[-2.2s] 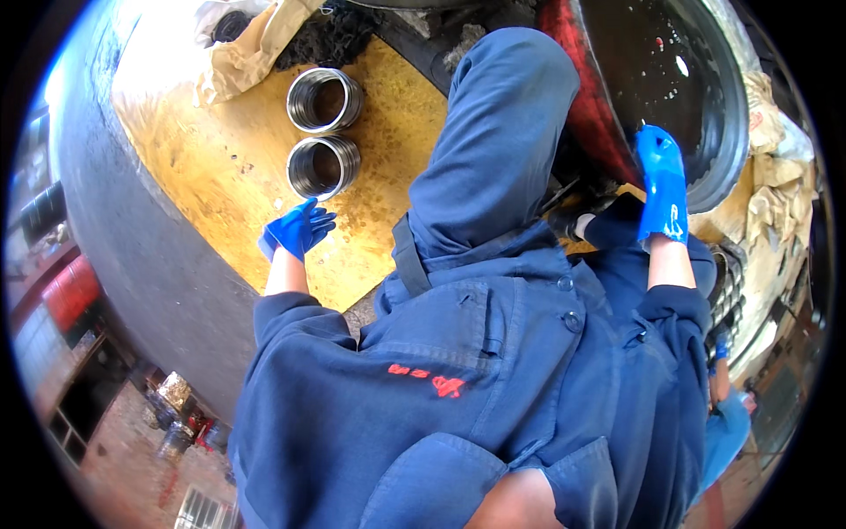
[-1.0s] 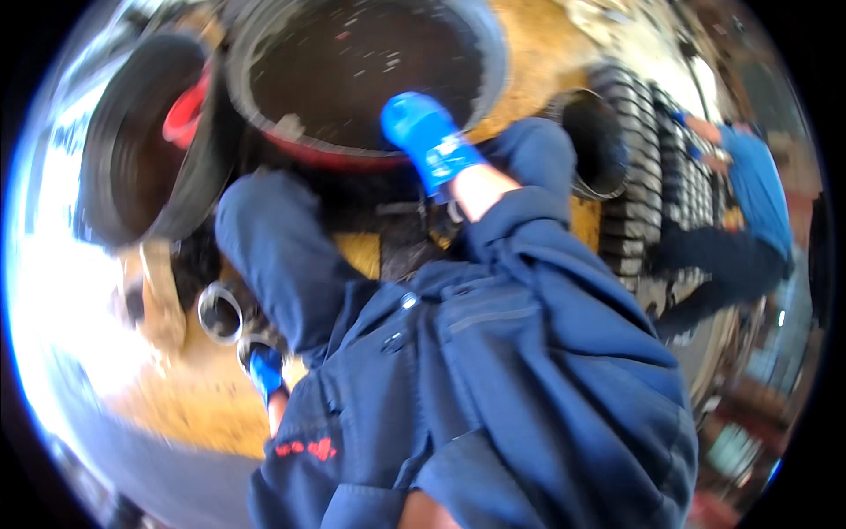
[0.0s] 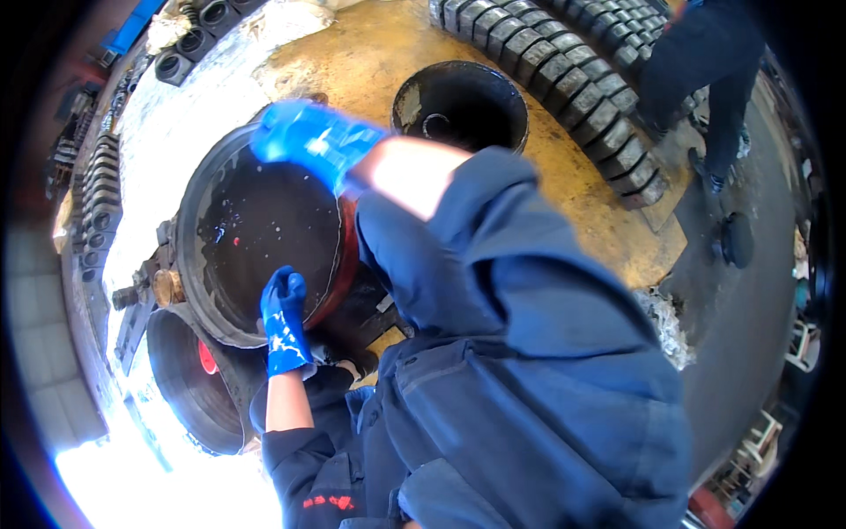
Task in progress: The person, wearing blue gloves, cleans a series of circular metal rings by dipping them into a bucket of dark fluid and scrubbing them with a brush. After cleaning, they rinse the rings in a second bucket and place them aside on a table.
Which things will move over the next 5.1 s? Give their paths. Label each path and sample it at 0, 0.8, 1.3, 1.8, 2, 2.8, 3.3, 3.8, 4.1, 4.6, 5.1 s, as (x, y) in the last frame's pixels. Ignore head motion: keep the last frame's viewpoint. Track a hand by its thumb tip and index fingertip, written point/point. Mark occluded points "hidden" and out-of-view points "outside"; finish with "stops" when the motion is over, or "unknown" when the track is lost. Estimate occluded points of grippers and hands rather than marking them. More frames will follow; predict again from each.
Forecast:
dark metal ring: hidden hidden hidden (347, 101) (282, 189) hidden hidden hidden hidden hidden hidden
left hand: (295, 277)/(289, 270) (315, 293)/(308, 285) (315, 291)/(309, 284) (314, 280)/(306, 272) (310, 284)/(303, 277) (313, 290)/(309, 282) (316, 297)/(311, 289) (317, 300)/(313, 291) (317, 295)/(311, 287) (313, 280)/(308, 274) (314, 285)/(310, 277)
right hand: (271, 136)/(276, 141) (431, 132)/(439, 128) (428, 120)/(425, 123) (346, 99)/(356, 108) (290, 190)/(301, 185) (408, 63)/(411, 72) (488, 154)/(497, 157) (502, 151)/(508, 152) (488, 137)/(493, 137) (296, 120)/(302, 122) (275, 216)/(274, 206)

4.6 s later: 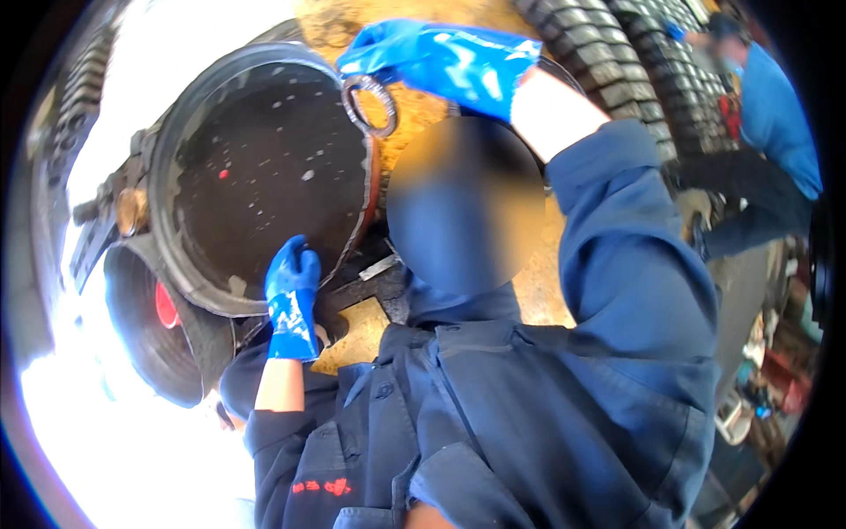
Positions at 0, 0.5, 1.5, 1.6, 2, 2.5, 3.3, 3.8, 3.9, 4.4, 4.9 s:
left hand: (306, 253)/(300, 241) (305, 257)/(300, 245) (306, 262)/(299, 250) (307, 261)/(301, 248) (305, 267)/(299, 253) (302, 280)/(298, 269) (309, 257)/(303, 244) (301, 258)/(298, 245) (302, 258)/(298, 246) (304, 258)/(299, 246) (307, 268)/(302, 255)
right hand: (340, 64)/(344, 66) (276, 173)/(275, 157) (547, 117)/(542, 116) (548, 123)/(539, 122) (522, 160)/(517, 160) (486, 175)/(483, 172) (474, 39)/(482, 52) (294, 178)/(300, 168) (306, 165)/(307, 156) (513, 79)/(518, 91) (480, 151)/(489, 153)

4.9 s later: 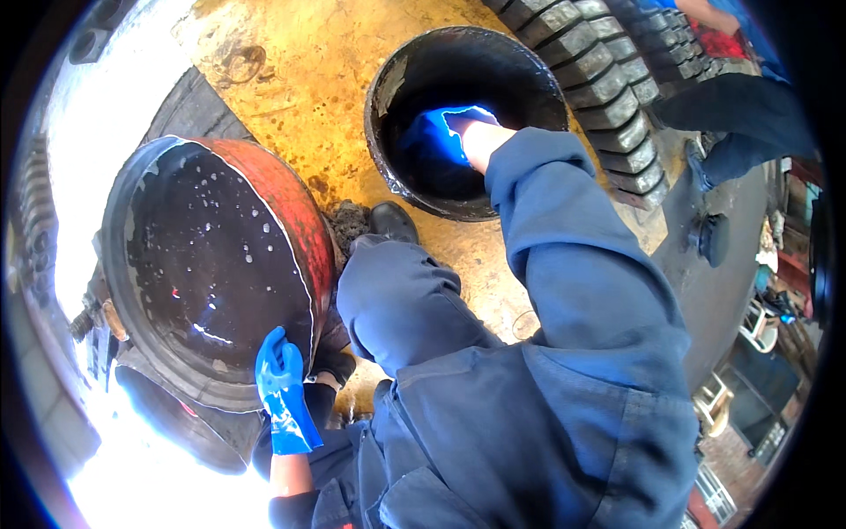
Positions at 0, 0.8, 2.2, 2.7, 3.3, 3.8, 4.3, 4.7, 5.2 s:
brush with red-tipped black handle: (176, 292) (176, 292) (176, 292) (176, 292) (188, 300) (201, 327) (222, 283) (227, 348) (266, 347)
bunch of metal rings: hidden hidden (227, 381) (190, 378) (202, 354) (223, 343) (246, 331) (250, 338) (252, 324)
left hand: (287, 347)/(279, 333) (284, 350)/(277, 337) (209, 388)/(214, 369) (196, 372)/(199, 368) (207, 357)/(212, 352) (238, 343)/(231, 325) (240, 320)/(240, 308) (213, 320)/(234, 303) (212, 319)/(240, 302)
right hand: (429, 163)/(442, 158) (424, 156)/(430, 159) (237, 391)/(225, 370) (193, 289)/(198, 260) (188, 289)/(200, 269) (206, 335)/(214, 324) (224, 282)/(236, 268) (230, 348)/(238, 337) (277, 337)/(282, 327)

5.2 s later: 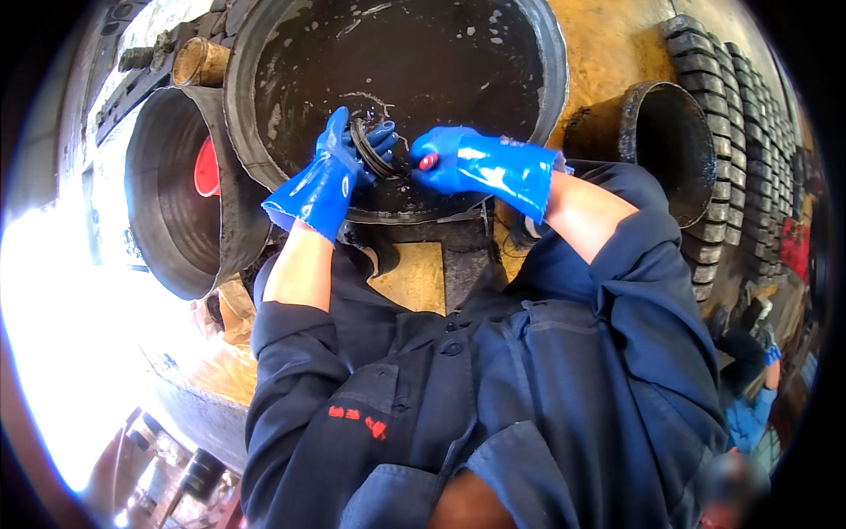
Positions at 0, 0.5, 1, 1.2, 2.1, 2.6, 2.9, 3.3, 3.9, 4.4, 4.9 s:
brush with red-tipped black handle: (423, 163) (381, 108) (405, 171) (413, 146) (410, 64) (409, 68) (397, 75) (431, 77) (447, 66) (442, 66) (410, 62)
bunch of metal rings: (371, 148) (366, 159) (367, 167) (359, 154) (350, 122) (349, 129) (355, 140) (361, 134) (379, 123) (359, 132) (353, 123)
left hand: (340, 110)/(376, 121) (333, 115)/(372, 129) (355, 141)/(364, 129) (374, 155)/(380, 145) (352, 137)/(351, 112) (350, 133)/(354, 114) (357, 132)/(361, 115) (365, 128)/(373, 124) (373, 146)/(385, 136) (360, 146)/(358, 129) (352, 129)/(345, 104)
right hand: (419, 169)/(424, 166) (366, 120)/(377, 130) (397, 188)/(397, 183) (416, 164)/(420, 158) (393, 65)/(395, 80) (389, 72)/(390, 82) (370, 85)/(374, 94) (416, 85)/(423, 95) (434, 73)/(442, 78) (413, 79)/(418, 87) (392, 61)/(393, 78)

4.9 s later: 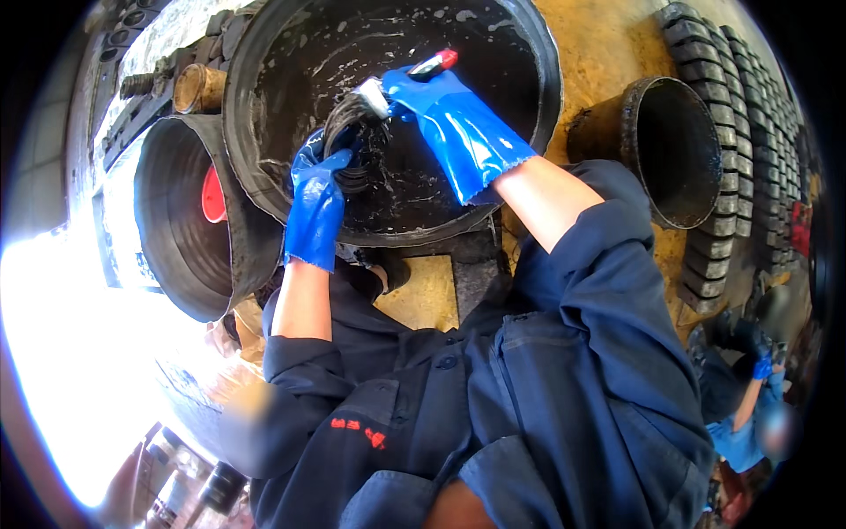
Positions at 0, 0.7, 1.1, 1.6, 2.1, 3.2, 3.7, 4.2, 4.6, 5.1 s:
brush with red-tipped black handle: (400, 82) (364, 111) (418, 93) (440, 77) (432, 84) (422, 88) (409, 90) (414, 107) (415, 98) (417, 114)
bunch of metal rings: (352, 145) (340, 158) (355, 142) (384, 171) (367, 174) (350, 135) (345, 136) (359, 115) (377, 114) (378, 139)
left hand: (351, 152)/(342, 126) (347, 153)/(337, 133) (356, 147)/(350, 124) (381, 155)/(387, 140) (367, 169)/(386, 154) (341, 152)/(329, 122) (338, 148)/(328, 120) (353, 137)/(344, 118) (377, 144)/(366, 116) (350, 123)/(370, 128)
right hand: (383, 81)/(387, 97) (344, 121)/(350, 126) (401, 98)/(407, 110) (418, 88)/(425, 98) (422, 97)/(430, 99) (398, 82)/(403, 99) (396, 86)/(401, 100) (401, 97)/(389, 109) (411, 83)/(394, 94) (403, 123)/(390, 123)

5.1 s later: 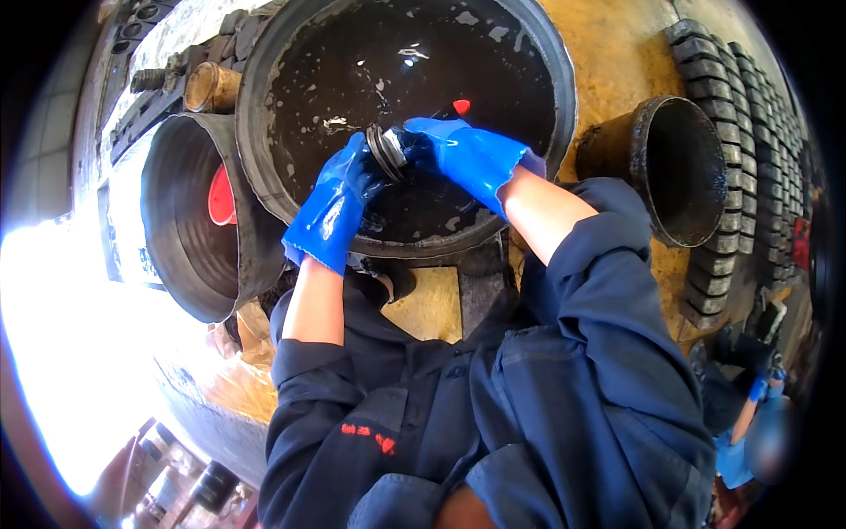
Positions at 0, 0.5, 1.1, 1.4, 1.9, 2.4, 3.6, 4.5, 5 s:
brush with red-tipped black handle: (423, 130) (410, 162) (421, 98) (377, 122) (431, 118) (390, 110) (428, 92) (398, 152) (406, 123)
bunch of metal rings: (383, 153) (374, 189) (370, 158) (365, 175) (353, 148) (356, 145) (370, 155) (372, 182) (365, 207)
left hand: (357, 137)/(376, 143) (361, 195)/(374, 169) (366, 174)/(367, 157) (365, 163)/(359, 136) (353, 168)/(348, 141) (340, 160)/(335, 136) (351, 157)/(354, 143) (344, 175)/(346, 159) (372, 196)/(377, 183)
right hand: (409, 139)/(396, 138) (389, 190)/(396, 188) (412, 94)/(420, 106) (354, 132)/(364, 134) (421, 108)/(416, 120) (364, 116)/(372, 128) (395, 104)/(403, 104) (379, 171)/(383, 178) (390, 145)/(401, 151)

